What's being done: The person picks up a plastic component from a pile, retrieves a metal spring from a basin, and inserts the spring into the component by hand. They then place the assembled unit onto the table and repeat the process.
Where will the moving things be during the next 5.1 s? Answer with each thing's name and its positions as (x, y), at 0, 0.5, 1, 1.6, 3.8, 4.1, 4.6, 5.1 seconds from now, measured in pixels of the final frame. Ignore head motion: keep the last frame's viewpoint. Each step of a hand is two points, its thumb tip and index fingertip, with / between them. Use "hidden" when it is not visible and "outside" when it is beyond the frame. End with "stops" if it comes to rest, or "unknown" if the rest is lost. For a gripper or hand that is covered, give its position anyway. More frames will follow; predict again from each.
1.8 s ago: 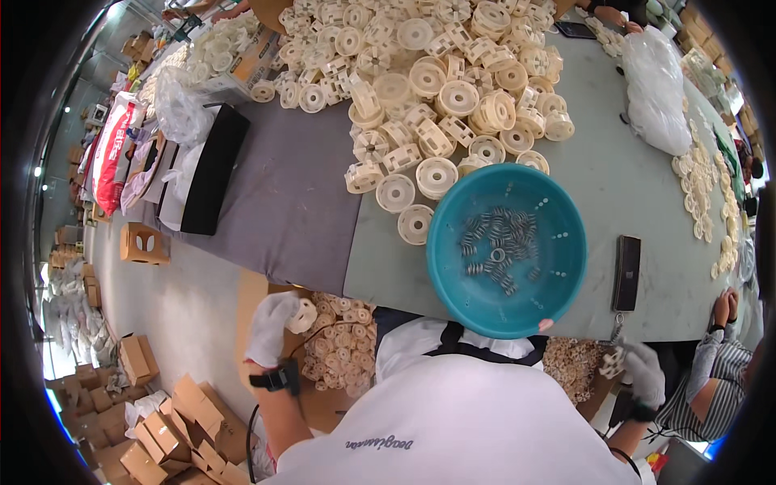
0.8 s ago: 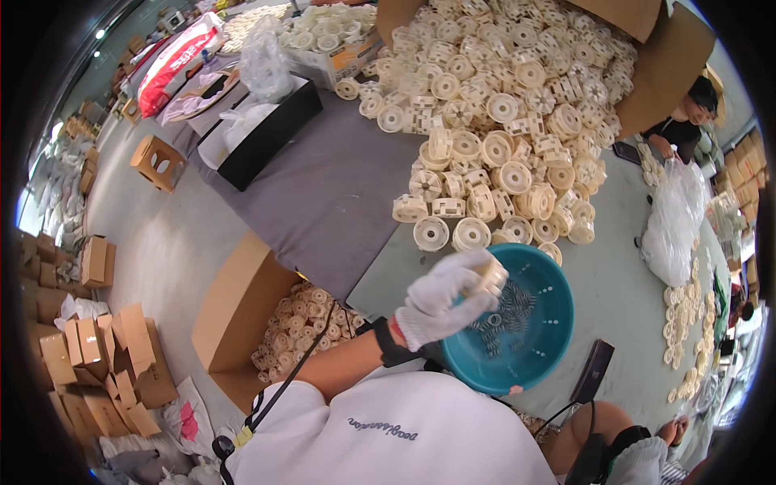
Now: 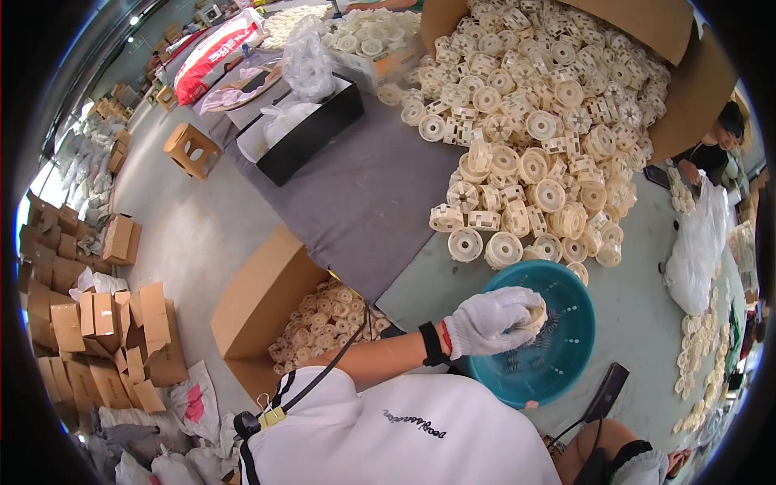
cream plastic wheel housing: (464, 244) (464, 244) (464, 244) (464, 244) (503, 294) (525, 294) (559, 321) (540, 319)
left hand: (529, 337)/(523, 323) (522, 298)/(518, 308) (545, 316)/(544, 295) (536, 331)/(542, 311) (513, 315)/(515, 299) (534, 307)/(536, 292) (556, 321)/(567, 313) (552, 306)/(552, 298)
right hand: (625, 382)/(620, 354) (632, 398)/(627, 367) (551, 339)/(566, 306) (541, 338)/(550, 317) (517, 320)/(519, 303) (541, 315)/(544, 297) (563, 325)/(566, 309) (566, 309)/(569, 285)

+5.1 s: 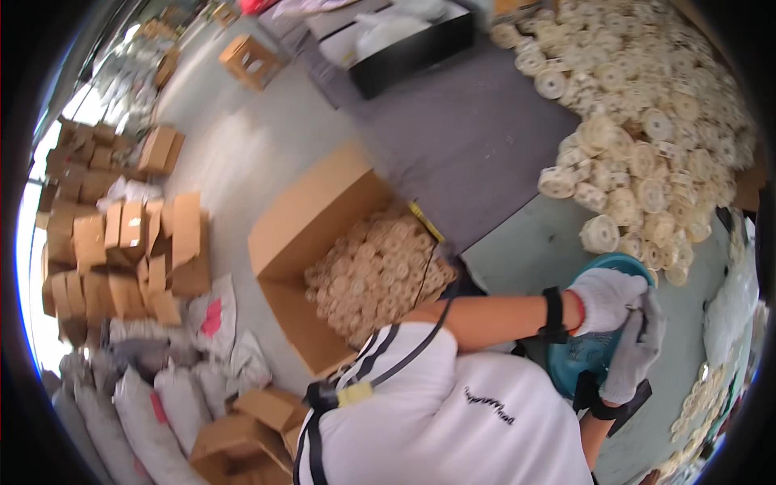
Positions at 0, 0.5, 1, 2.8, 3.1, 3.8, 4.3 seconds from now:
cream plastic wheel housing: (618, 318) (603, 311) (631, 298) (613, 283) (465, 258) hidden hidden
white spoked plastic insert: hidden hidden (628, 309) (631, 359) (569, 454) hidden hidden
cream plastic wheel housing: (557, 182) (557, 182) (557, 182) (557, 182) (557, 182) (580, 243) (632, 325)
left hand: (629, 308)/(630, 300) (600, 321)/(610, 301) (633, 308)/(634, 305) (625, 268)/(626, 276) (490, 245)/(493, 247) (570, 253)/(582, 228) (618, 318)/(631, 296)
right hand: (639, 315)/(648, 292) (604, 329)/(614, 315) (632, 322)/(632, 318) (644, 367)/(641, 353) (576, 457)/(574, 450) (607, 352)/(622, 323) (611, 330)/(641, 303)

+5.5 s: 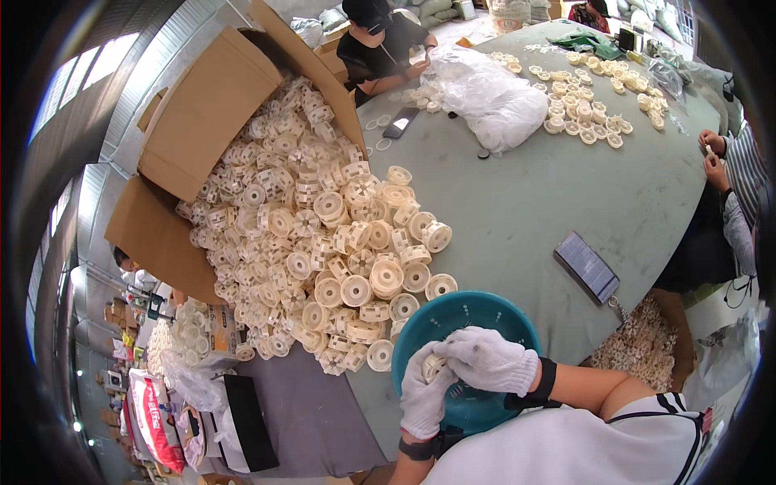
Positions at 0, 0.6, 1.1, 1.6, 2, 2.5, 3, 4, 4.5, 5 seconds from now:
cream plastic wheel housing: (434, 367) (440, 355) (436, 351) (420, 368) (365, 475) hidden hidden hidden hidden hidden
cream plastic wheel housing: (354, 358) (354, 358) (354, 358) (354, 358) (354, 358) (352, 353) (383, 353) (426, 361) (435, 344) (432, 350)
white spoked plastic insert: hidden hidden hidden hidden hidden hidden hidden hidden (453, 364) (472, 352)
left hand: (451, 365)/(438, 343) (449, 357)/(454, 345) (431, 353)/(445, 343) (431, 374)/(421, 350) (355, 465)/(360, 455) (363, 359)/(350, 348) (376, 359)/(365, 339) (442, 367)/(431, 348) (431, 355)/(430, 349) (418, 345)/(419, 340)
right hand: (453, 363)/(439, 353) (456, 343)/(455, 340) (457, 354)/(454, 346) (492, 342)/(489, 340) (633, 342)/(635, 331) (461, 376)/(448, 363) (444, 350)/(426, 323) (448, 360)/(434, 355) (461, 348)/(454, 343) (484, 339)/(473, 331)

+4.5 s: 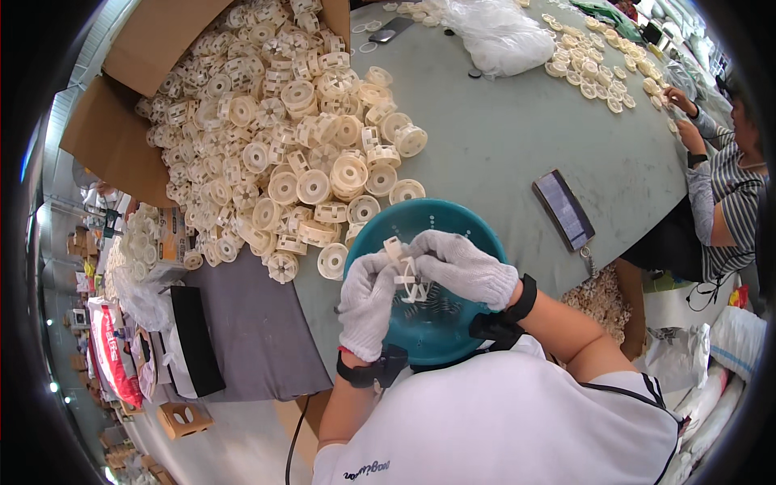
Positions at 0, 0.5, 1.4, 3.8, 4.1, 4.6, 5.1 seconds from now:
white spoked plastic insert: (412, 281) (437, 269) hidden hidden hidden hidden hidden
left hand: (389, 268)/(389, 261) (376, 254)/(377, 249) (361, 347)/(347, 338) (353, 283)/(328, 264) (355, 283)/(319, 270) (333, 254)/(305, 244) (345, 263)/(317, 248)
right hand: (424, 263)/(416, 257) (452, 255)/(440, 245) (466, 104)/(468, 82) (458, 158)/(454, 149) (442, 106)/(449, 86) (435, 52)/(446, 37) (442, 61)/(445, 59)

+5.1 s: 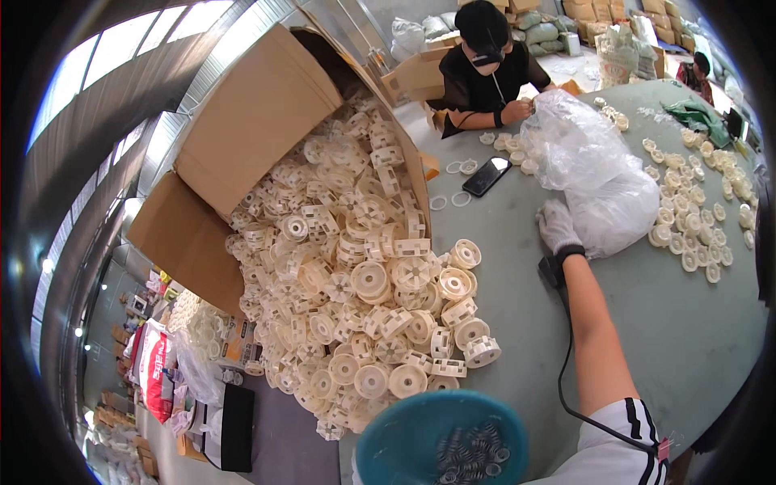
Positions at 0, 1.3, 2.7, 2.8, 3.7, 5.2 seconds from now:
cream plastic wheel housing: (371, 453) (371, 453) (362, 456) (356, 460) outside outside
left hand: (397, 426)/(374, 407) (398, 446)/(378, 427) (400, 443)/(379, 425) (387, 447)/(366, 433) outside/(401, 473) (429, 483)/(430, 464)
right hand: (539, 216)/(543, 213) (569, 389)/(568, 369) (571, 401)/(571, 395) (575, 416)/(574, 402) outside/(465, 466) (445, 476)/(441, 453)

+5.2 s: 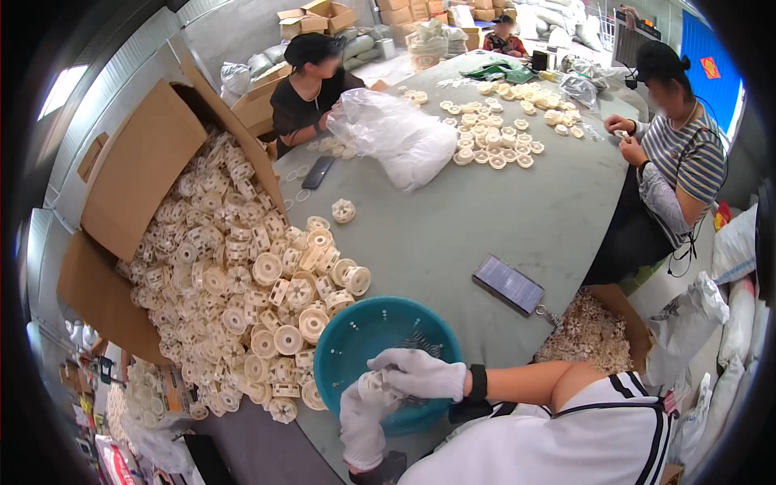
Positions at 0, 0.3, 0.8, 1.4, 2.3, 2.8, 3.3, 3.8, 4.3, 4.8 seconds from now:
cream plastic wheel housing: (375, 388) (366, 376) (345, 414) hidden hidden hidden hidden hidden hidden hidden
cream plastic wheel housing: (314, 394) (314, 394) (314, 394) (314, 394) (313, 409) (369, 402) (372, 393) (384, 379) (350, 358) (346, 362)
left hand: (382, 392)/(373, 381) (343, 386)/(357, 375) (317, 421)/(330, 407) (328, 432)/(307, 421) (294, 425)/(299, 413) (385, 396)/(365, 385) (388, 390)/(373, 382) (379, 385)/(378, 377) (343, 376)/(350, 369) (337, 379)/(344, 368)
right hand: (389, 377)/(373, 364) (387, 368)/(371, 355) (448, 324)/(429, 310) (502, 270)/(496, 259) (442, 400)/(426, 396) (382, 396)/(366, 385) (383, 391)/(374, 384) (387, 370)/(375, 368) (374, 351)/(361, 346) (374, 357)/(364, 351)

